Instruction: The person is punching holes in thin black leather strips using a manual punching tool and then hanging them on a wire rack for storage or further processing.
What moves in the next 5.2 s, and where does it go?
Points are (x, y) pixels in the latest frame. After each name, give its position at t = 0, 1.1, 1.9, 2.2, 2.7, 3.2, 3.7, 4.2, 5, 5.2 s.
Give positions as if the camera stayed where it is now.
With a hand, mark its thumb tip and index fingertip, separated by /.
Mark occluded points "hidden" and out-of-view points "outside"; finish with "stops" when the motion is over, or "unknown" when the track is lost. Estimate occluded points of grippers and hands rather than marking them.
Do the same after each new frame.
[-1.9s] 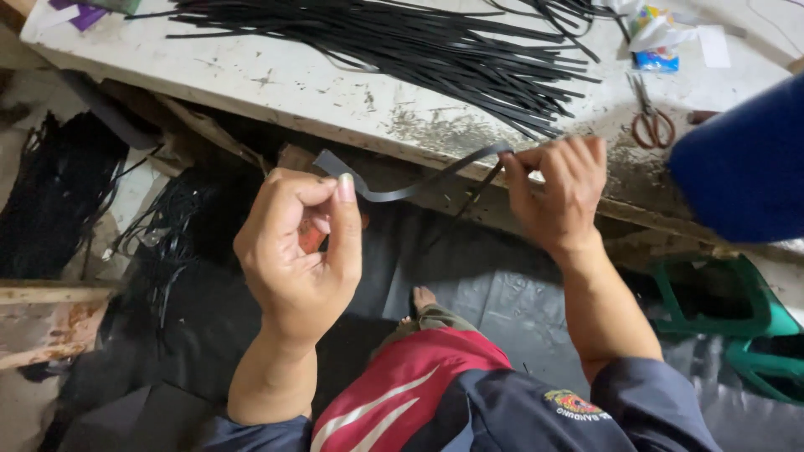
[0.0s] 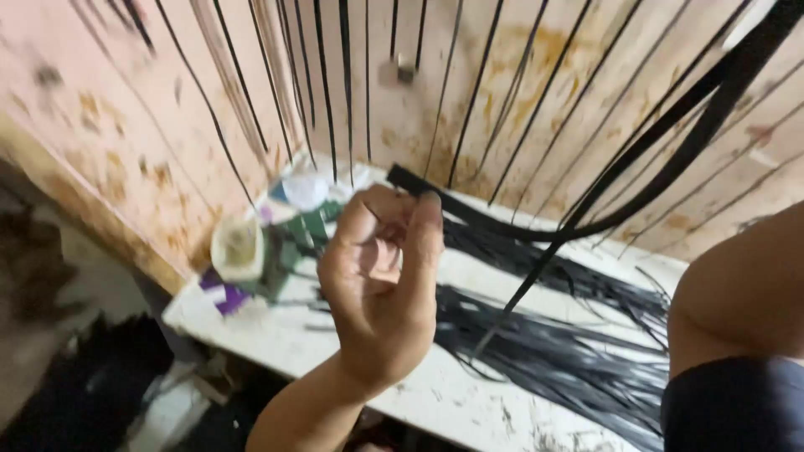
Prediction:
thin black leather strip: (703, 113) outside outside outside outside outside outside outside outside outside

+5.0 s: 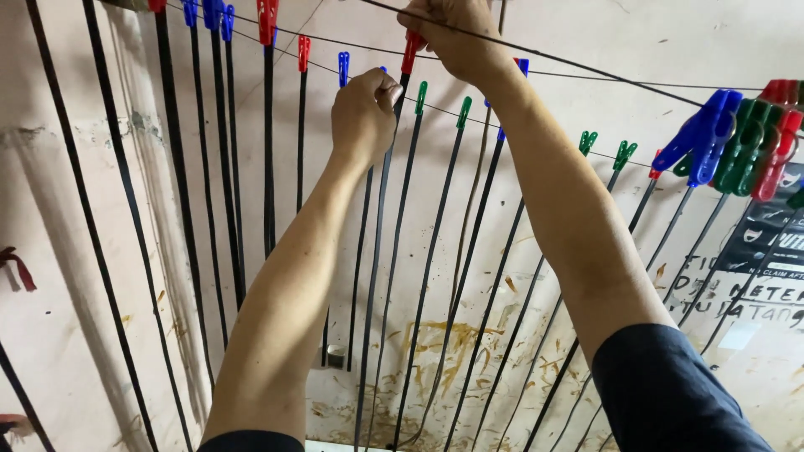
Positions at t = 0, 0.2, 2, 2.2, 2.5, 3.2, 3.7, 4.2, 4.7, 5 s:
thin black leather strip: (376, 255) (371, 255) (308, 253) (310, 256) (323, 281) hidden hidden hidden hidden hidden
red plastic clothespin: (411, 51) (412, 52) hidden hidden (332, 38) hidden hidden hidden hidden hidden
left hand: (381, 94)/(390, 103) (389, 90)/(395, 102) (311, 141)/(310, 138) (320, 143)/(313, 135) (344, 178)/(334, 159) outside/(433, 440) outside outside outside outside

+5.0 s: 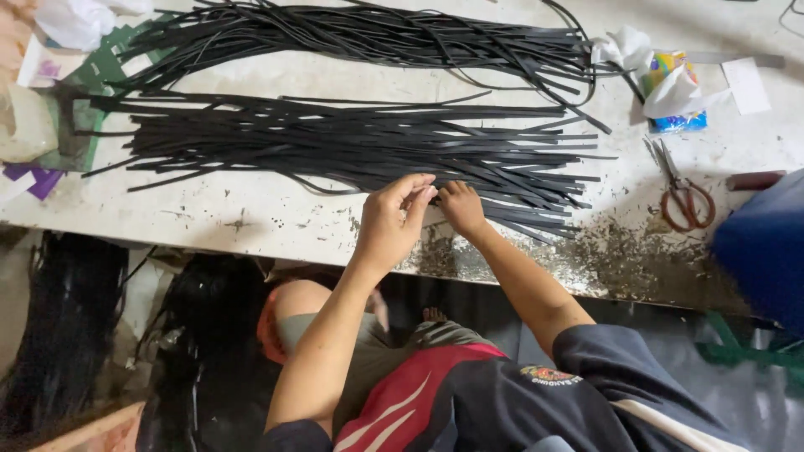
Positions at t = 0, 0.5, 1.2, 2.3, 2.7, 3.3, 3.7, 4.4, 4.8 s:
thin black leather strip: hidden hidden (456, 145) (785, 111) outside outside outside outside outside
left hand: (431, 189)/(434, 178) (443, 194)/(445, 184) (450, 156)/(454, 135) (765, 95)/(763, 109) outside outside outside outside outside
right hand: (440, 202)/(443, 196) (438, 202)/(437, 192) (457, 151)/(459, 149) outside outside outside outside outside outside

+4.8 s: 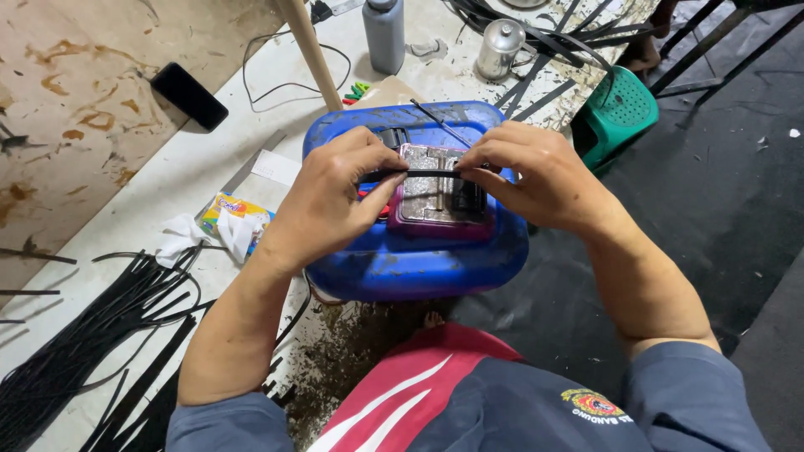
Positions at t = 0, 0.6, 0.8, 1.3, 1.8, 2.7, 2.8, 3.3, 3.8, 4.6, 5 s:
thin black leather strip: (306, 299) (306, 291) (305, 294) (304, 288) (296, 289) (298, 291) (296, 293) (302, 291) (301, 289) (303, 287) (309, 207)
left hand: (398, 178)/(409, 170) (400, 177)/(411, 168) (414, 183)/(418, 172) (436, 181)/(441, 181) (437, 184)/(443, 184) (437, 184)/(444, 187) stops
right hand: (461, 170)/(459, 169) (462, 171)/(459, 176) (476, 174)/(473, 181) (490, 178)/(488, 183) (501, 177)/(498, 186) (483, 175)/(479, 183) (482, 176)/(478, 185) (487, 177)/(483, 187) (493, 181)/(493, 187) (479, 182)/(480, 186) (482, 181)/(480, 184)

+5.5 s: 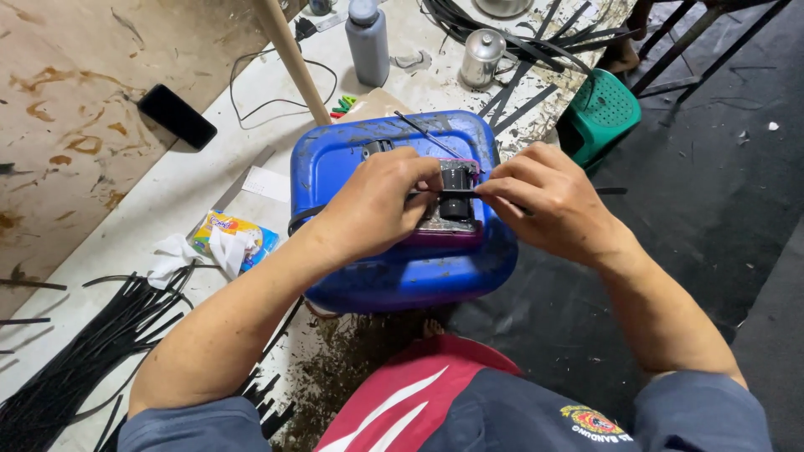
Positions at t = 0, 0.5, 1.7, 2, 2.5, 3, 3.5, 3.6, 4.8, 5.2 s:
thin black leather strip: (306, 213) (320, 201) (328, 201) (419, 190) (432, 190) (448, 192) (461, 193) (454, 193) (454, 193) (473, 194)
right hand: (482, 189)/(482, 193) (492, 195)/(490, 196) (478, 194)/(477, 193) (471, 192)/(467, 193) (461, 190)/(458, 193) (468, 192)/(466, 191) (485, 194)/(486, 191) (466, 193)/(469, 191) (464, 191)/(463, 193) (494, 194)/(492, 193)

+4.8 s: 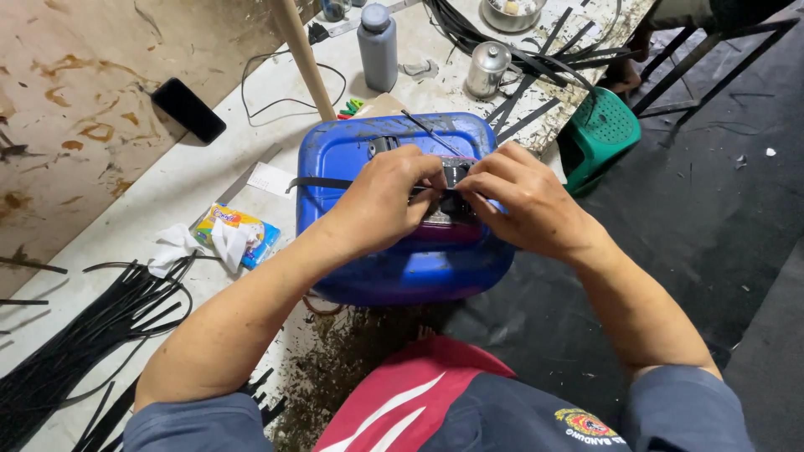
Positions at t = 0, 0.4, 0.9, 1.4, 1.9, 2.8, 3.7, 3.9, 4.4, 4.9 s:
thin black leather strip: (455, 191) (474, 193) (472, 193) (477, 191) (461, 192) (472, 192) (464, 191) (479, 193) (474, 191) (484, 192)
right hand: (465, 190)/(464, 191) (494, 193)/(492, 193) (483, 193)/(482, 192) (483, 193)/(483, 193) (468, 190)/(467, 190) (474, 191)/(474, 190) (466, 191)/(466, 187) (482, 192)/(486, 189) (477, 191)/(477, 188) (490, 192)/(495, 190)

